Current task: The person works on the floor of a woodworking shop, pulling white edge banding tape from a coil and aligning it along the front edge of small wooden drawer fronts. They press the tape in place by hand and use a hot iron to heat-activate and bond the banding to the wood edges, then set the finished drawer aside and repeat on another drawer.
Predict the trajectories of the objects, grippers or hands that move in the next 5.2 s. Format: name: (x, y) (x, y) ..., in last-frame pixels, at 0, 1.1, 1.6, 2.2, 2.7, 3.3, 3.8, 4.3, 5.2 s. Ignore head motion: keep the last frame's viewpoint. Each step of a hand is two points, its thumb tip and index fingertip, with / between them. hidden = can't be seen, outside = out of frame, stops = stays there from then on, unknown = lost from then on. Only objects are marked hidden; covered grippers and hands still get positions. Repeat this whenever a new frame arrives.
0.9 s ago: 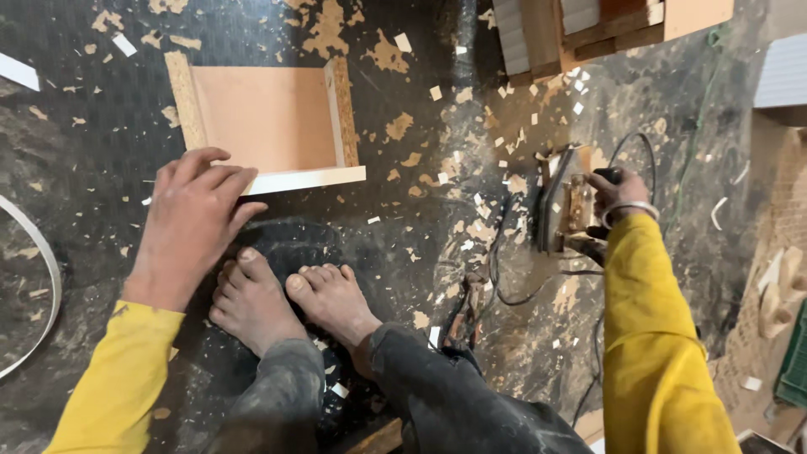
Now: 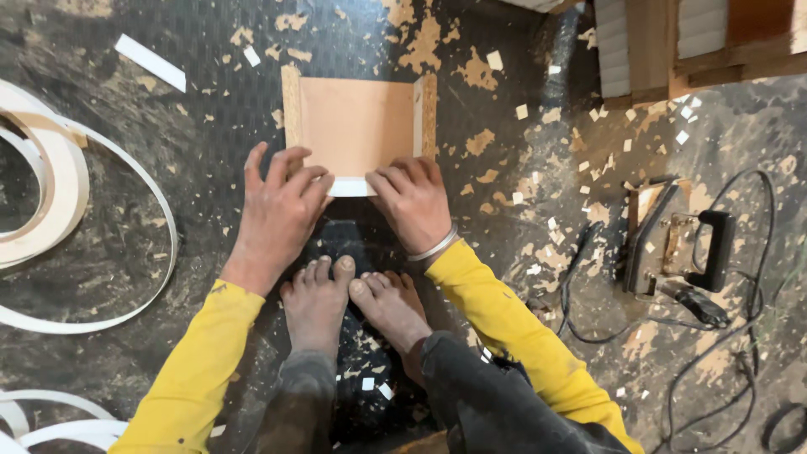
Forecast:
left hand: (326, 201)/(327, 179) (323, 134)/(282, 98) (338, 269)/(338, 254) (372, 131)/(356, 98) (364, 136)/(326, 95) (391, 119)/(382, 88) (283, 193)/(259, 170) (400, 159)/(382, 114) (326, 137)/(272, 107)
right hand: (380, 208)/(375, 183) (371, 136)/(398, 91) (472, 117)/(488, 81) (402, 113)/(438, 85) (397, 105)/(431, 80) (403, 101)/(431, 75) (408, 103)/(433, 80) (405, 103)/(430, 84) (434, 88)/(436, 59)

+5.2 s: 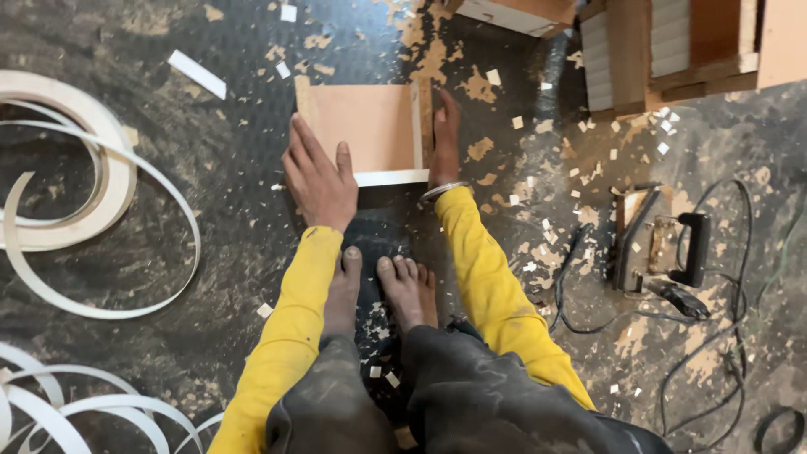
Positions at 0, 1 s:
right hand: (440, 103)/(441, 77) (441, 167)/(439, 164)

